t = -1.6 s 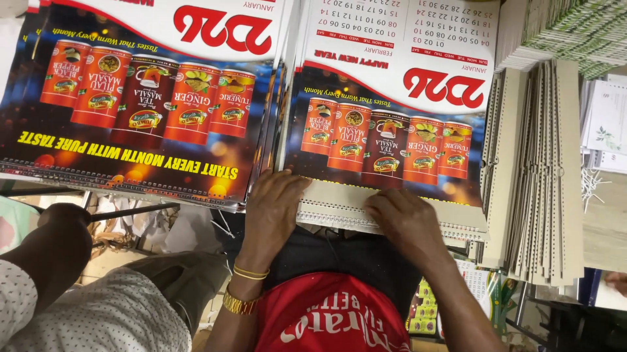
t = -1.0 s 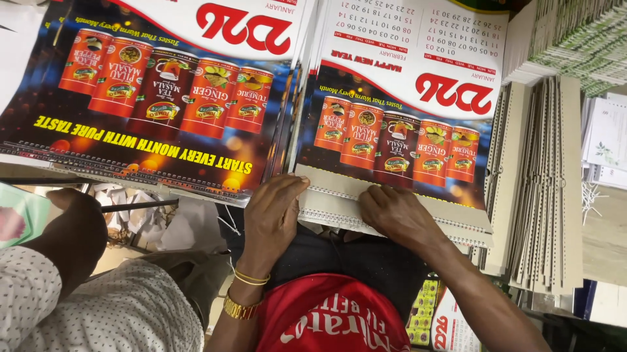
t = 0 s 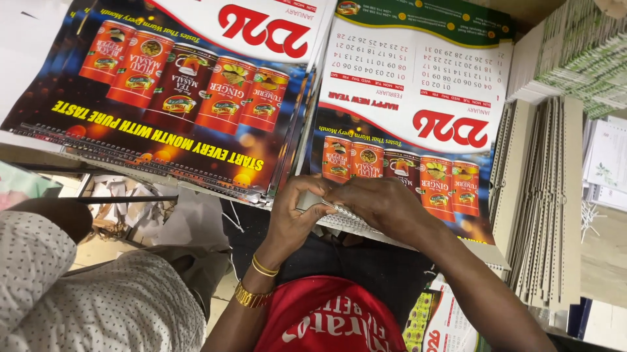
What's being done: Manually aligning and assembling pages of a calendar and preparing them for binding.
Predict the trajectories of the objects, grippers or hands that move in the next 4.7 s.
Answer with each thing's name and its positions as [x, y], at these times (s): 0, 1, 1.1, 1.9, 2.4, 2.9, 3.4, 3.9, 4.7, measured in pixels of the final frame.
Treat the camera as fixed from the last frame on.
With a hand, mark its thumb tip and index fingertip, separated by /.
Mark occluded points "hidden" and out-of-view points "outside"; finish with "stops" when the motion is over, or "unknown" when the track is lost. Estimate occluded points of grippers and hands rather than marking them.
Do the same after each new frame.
2026 spice calendar with grey punched backing strip: [409, 119] [406, 125] [405, 125] [403, 123] [409, 121] [412, 120] [415, 119] [416, 118] [422, 118]
white binding wire: [338, 209] [336, 221] [336, 221] [374, 209] [352, 206] [406, 251] [397, 275] [380, 280] [351, 288]
left hand: [333, 207]/[321, 193] [331, 216]/[320, 209] [331, 217]/[321, 210] [338, 211]/[327, 206] [344, 216]/[339, 212] [334, 212]/[349, 207] [337, 215]/[349, 214] [353, 223]/[367, 216] [384, 233]/[394, 222]
right hand: [344, 200]/[326, 198] [338, 213]/[334, 216] [338, 215]/[335, 218] [393, 179]/[397, 176] [338, 213]/[332, 210] outside [399, 293]/[387, 288] outside [362, 283]/[357, 280]

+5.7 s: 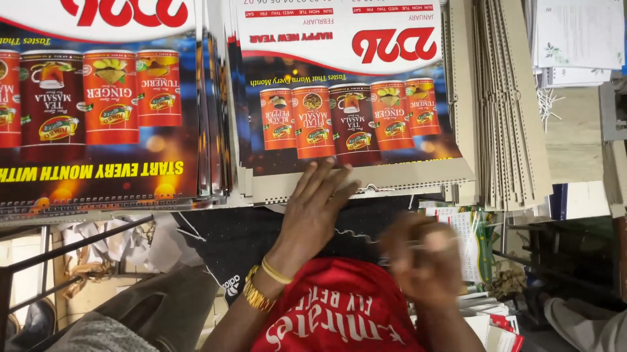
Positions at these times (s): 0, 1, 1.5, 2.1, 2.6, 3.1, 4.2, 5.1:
white binding wire: [377, 244] [371, 233] [364, 230] [363, 225] [366, 223] [363, 219] [354, 217] [343, 214]
left hand: [339, 199]/[358, 186] [373, 234]/[366, 229] [358, 205]/[374, 203] [351, 207]/[359, 185] [333, 205]/[343, 179] [340, 216]/[339, 168] [368, 223]/[352, 188] [378, 226]/[340, 187]
right hand: [410, 249]/[409, 257] [379, 227]/[375, 223] [374, 202]/[368, 195] [368, 185]/[354, 182] [395, 179]/[340, 180] [387, 176]/[343, 185] [401, 187]/[344, 182] [389, 191]/[329, 181]

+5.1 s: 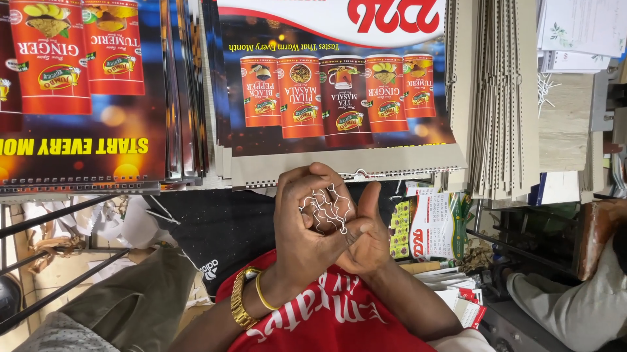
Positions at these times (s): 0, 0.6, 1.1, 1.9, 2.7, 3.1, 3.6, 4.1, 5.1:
white binding wire: [328, 208] [324, 209] [323, 213] [326, 205] [321, 219] [316, 211] [310, 200] [306, 202] [282, 209]
left hand: [367, 224]/[327, 179] [352, 212]/[324, 179] [349, 212]/[322, 180] [370, 238]/[326, 173] [344, 239]/[314, 183] unknown
right hand: [380, 184]/[314, 170] [377, 179]/[311, 168] [378, 178]/[311, 171] [369, 183]/[312, 164] [382, 190]/[306, 173] [398, 189]/[306, 168] [358, 175]/[294, 160] [350, 180]/[289, 162] [297, 241]/[299, 185]

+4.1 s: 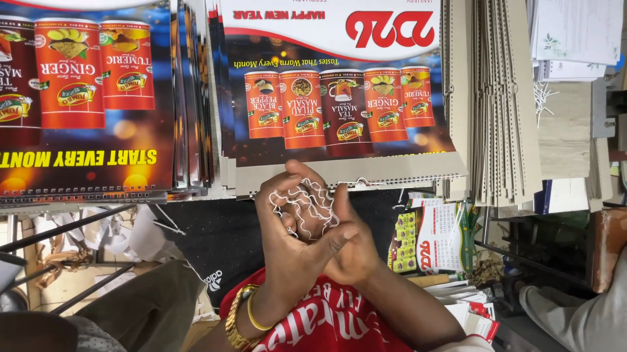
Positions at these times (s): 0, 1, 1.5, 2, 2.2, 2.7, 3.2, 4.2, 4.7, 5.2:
white binding wire: [306, 207] [282, 213] [286, 201] [301, 216] [332, 247] [341, 249] [342, 230] [285, 243] [308, 236] [312, 228]
left hand: [359, 239]/[301, 176] [301, 234]/[314, 188] [284, 204]/[341, 198] [306, 207]/[299, 226] [325, 223]/[321, 242] [303, 239]/[296, 264] [315, 243]/[306, 249] [261, 204]/[290, 238] [319, 205]/[310, 234] [337, 237]/[324, 223]
right hand: [348, 185]/[290, 169] [297, 244]/[299, 191] [302, 231]/[298, 204] [293, 258]/[297, 198] [311, 266]/[323, 221] [337, 237]/[338, 229] [340, 221]/[343, 215] [534, 230]/[539, 221] unknown

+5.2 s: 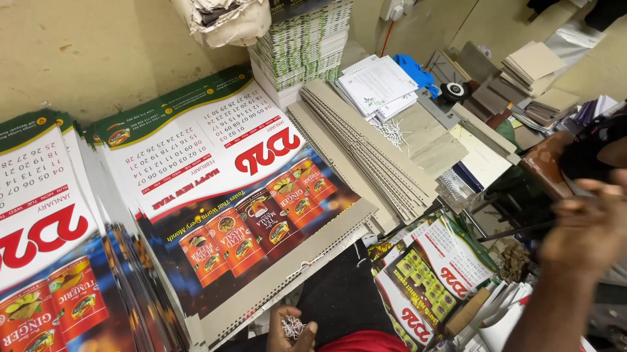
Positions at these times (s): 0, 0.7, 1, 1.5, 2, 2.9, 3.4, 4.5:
white binding wire: [292, 327] [295, 327] [306, 326] [292, 330] [279, 333] hidden hidden hidden
thin yellow rubber band: hidden hidden hidden hidden hidden hidden [267, 237] [191, 332]
left hand: [315, 321]/[301, 316] [310, 323]/[311, 322] [302, 308]/[313, 324] [285, 308]/[296, 338] [291, 323]/[287, 332] [309, 277]/[317, 277] [265, 240]/[278, 236] [196, 348]/[223, 330]
right hand: [601, 198]/[597, 185] [367, 229]/[365, 206] [487, 196]/[492, 186] [481, 185]/[486, 178] [453, 196]/[458, 184] [340, 263]/[331, 244] [275, 351]/[274, 333] [202, 292]/[207, 291]

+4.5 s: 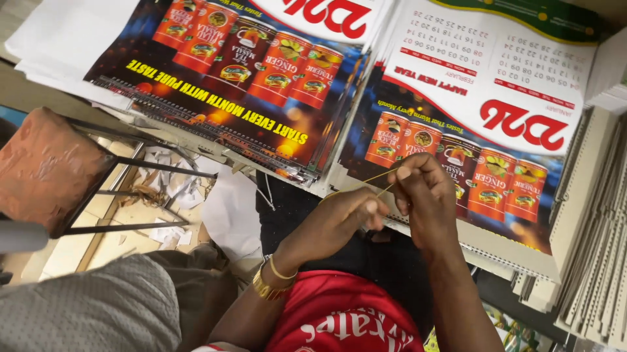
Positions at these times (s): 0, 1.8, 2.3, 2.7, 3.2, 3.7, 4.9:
thin yellow rubber band: [370, 185] [150, 214] [149, 229] [127, 227] hidden hidden hidden
left hand: [375, 201]/[392, 211] [126, 225]/[130, 213] [103, 239]/[122, 237] [108, 261]/[119, 241] [165, 197]/[156, 195] [269, 163]/[273, 144] [287, 163]/[280, 141]
right hand: [402, 170]/[402, 173] [370, 211]/[370, 216] [362, 217]/[365, 222] [353, 221]/[356, 224] [333, 231]/[336, 235] [355, 232]/[356, 238] [299, 169]/[300, 147]

